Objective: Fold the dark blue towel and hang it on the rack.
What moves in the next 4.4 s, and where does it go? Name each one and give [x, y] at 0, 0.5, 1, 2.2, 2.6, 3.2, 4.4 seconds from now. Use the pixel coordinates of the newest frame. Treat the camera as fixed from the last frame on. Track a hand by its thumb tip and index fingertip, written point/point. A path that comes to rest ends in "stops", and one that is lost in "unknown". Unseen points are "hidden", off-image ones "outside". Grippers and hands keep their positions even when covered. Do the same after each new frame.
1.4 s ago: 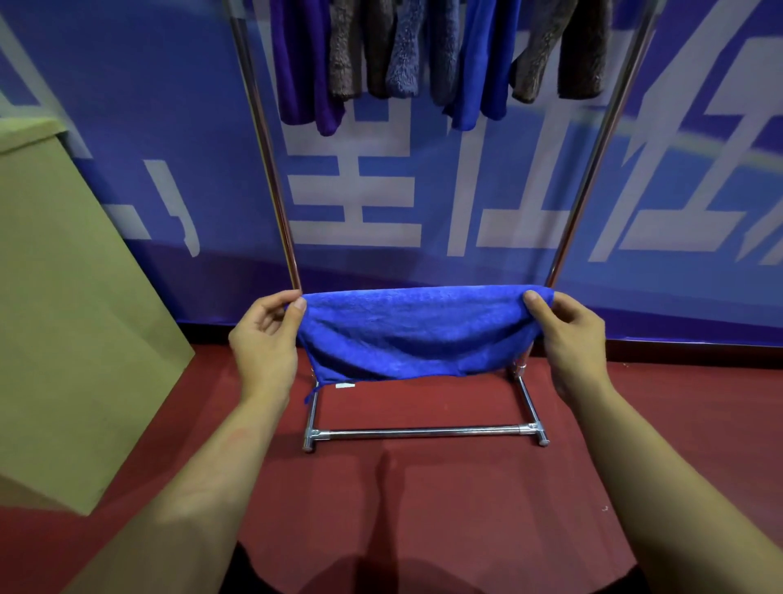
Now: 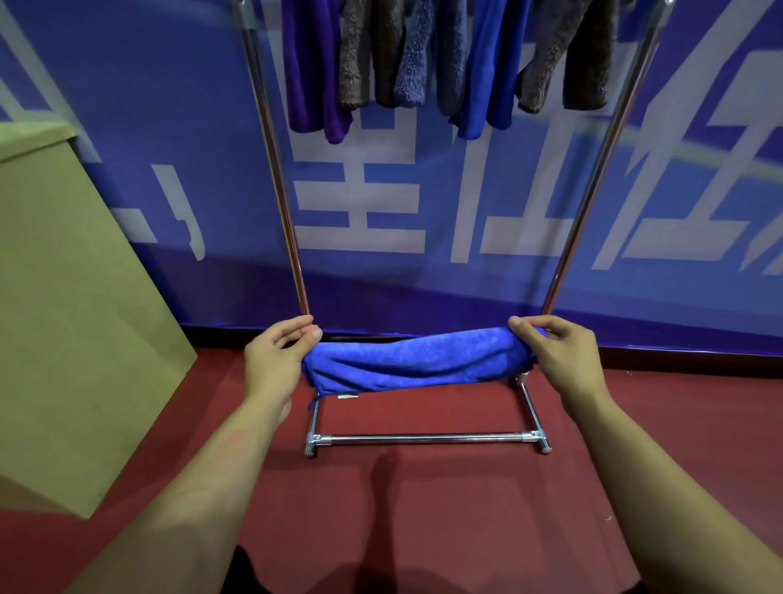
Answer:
dark blue towel: [418, 360] [428, 351] [429, 353] [421, 369] [420, 369] [422, 374] [389, 348]
left hand: [318, 335]/[312, 320] [348, 353]/[336, 331] [338, 351]/[333, 346] [338, 337]/[337, 341] [334, 335]/[336, 346] [363, 357]/[366, 357] [393, 342]/[406, 355]
right hand: [512, 318]/[513, 324] [523, 311]/[528, 306] [511, 327]/[530, 306] [497, 343]/[498, 349] [500, 342]/[499, 355] [474, 349]/[469, 354] [407, 389]/[398, 362]

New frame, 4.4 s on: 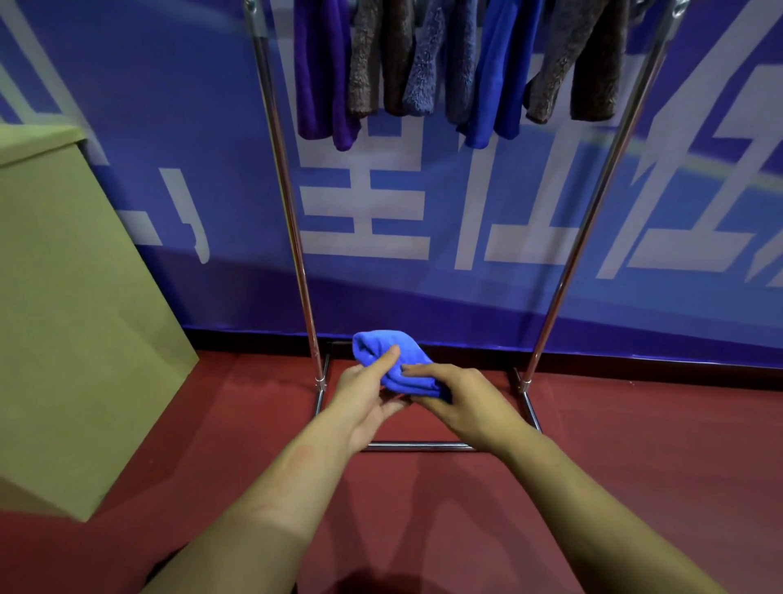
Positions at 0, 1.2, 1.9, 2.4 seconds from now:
dark blue towel: [394, 355] [460, 349] outside outside
left hand: [398, 349]/[410, 363] [443, 336]/[447, 341] outside outside
right hand: [412, 397]/[402, 370] [462, 352]/[463, 339] [779, 9]/outside [702, 16]/outside

